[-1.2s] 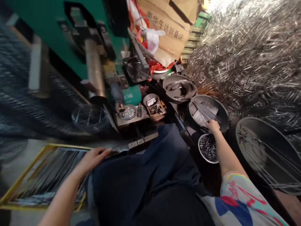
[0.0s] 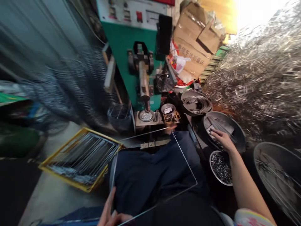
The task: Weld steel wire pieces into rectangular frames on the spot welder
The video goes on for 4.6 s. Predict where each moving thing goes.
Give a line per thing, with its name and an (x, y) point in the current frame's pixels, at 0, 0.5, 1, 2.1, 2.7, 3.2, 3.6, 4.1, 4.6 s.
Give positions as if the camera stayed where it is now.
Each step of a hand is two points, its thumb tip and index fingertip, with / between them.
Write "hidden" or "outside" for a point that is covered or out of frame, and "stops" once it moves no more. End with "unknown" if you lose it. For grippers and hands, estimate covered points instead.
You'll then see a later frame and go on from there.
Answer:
rectangular steel wire frame: (156, 141) (148, 152) (153, 150) (158, 147) (159, 146) (160, 144) (157, 143) (149, 118) (142, 98)
straight steel wire rod: (213, 127) (189, 127) (159, 140) (156, 144) (157, 142) (157, 139) (157, 140) (149, 116) (138, 96)
right hand: (211, 132)/(210, 130) (196, 147)/(192, 135) (171, 169)/(163, 158) (169, 178)/(158, 166) (171, 178)/(160, 165) (172, 175)/(161, 164) (171, 174)/(160, 162) (157, 142)/(154, 129) (152, 113)/(151, 105)

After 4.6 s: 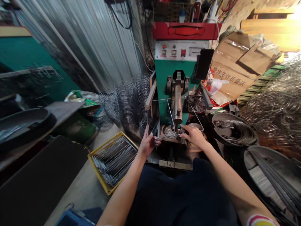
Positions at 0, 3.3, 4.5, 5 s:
rectangular steel wire frame: (173, 118) (180, 155) (180, 144) (172, 146)
small metal piece: hidden outside hidden (178, 142)
left hand: (153, 133)/(148, 126) (172, 158)/(172, 157) (172, 148)/(174, 150) (162, 158)/(165, 158)
right hand: (181, 135)/(181, 126) outside (230, 189)/(232, 192) (177, 142)/(178, 148)

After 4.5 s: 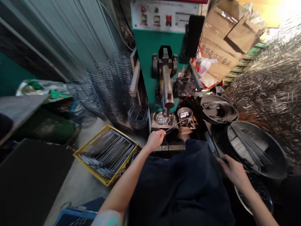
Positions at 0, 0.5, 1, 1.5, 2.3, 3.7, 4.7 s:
rectangular steel wire frame: (172, 128) (165, 131) (167, 124) (165, 123) (163, 124) (164, 122) (164, 125)
small metal piece: hidden (170, 127) (169, 124) (168, 123) (168, 120) (171, 118) hidden
left hand: (165, 133)/(167, 135) (156, 144)/(159, 144) (156, 143)/(159, 141) (155, 140)/(159, 139) (156, 136)/(159, 135) (161, 131)/(164, 130) (159, 134)/(163, 134)
right hand: (218, 159)/(219, 161) (170, 127)/(171, 132) (169, 125)/(170, 130) (168, 123)/(170, 127) (168, 120)/(170, 124) (172, 116)/(174, 122) (191, 141)/(192, 141)

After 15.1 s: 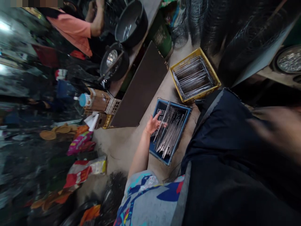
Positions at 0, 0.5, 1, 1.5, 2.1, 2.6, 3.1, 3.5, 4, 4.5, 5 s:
bunch of welded wire frames: (162, 122) (171, 123) (163, 119) (218, 83) (241, 114) (221, 119) (219, 117) stops
left hand: (150, 113)/(161, 112) (157, 109)/(173, 109) (140, 114)/(149, 103) (202, 84)/(197, 60) (245, 113)/(248, 103) (244, 111)/(241, 110) (244, 112)/(241, 112) (244, 112)/(241, 112) (243, 112)/(240, 113) (243, 112)/(241, 108) (244, 112)/(241, 109)

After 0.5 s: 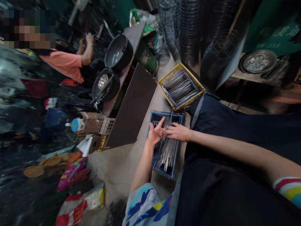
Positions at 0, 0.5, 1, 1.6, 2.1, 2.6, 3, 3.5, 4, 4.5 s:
bunch of welded wire frames: (166, 133) (156, 130) (195, 92) (224, 113) (210, 120) (208, 119) stops
left hand: (150, 122)/(166, 119) (134, 129)/(142, 118) (180, 95)/(174, 77) (227, 112)/(228, 103) (226, 110)/(224, 109) (227, 110)/(224, 111) (226, 111)/(224, 111) (226, 111)/(224, 112) (226, 111)/(224, 108) (226, 111)/(224, 109)
right hand: (170, 139)/(169, 139) (200, 110)/(198, 110) (261, 106)/(254, 107) (268, 119)/(266, 117) unknown

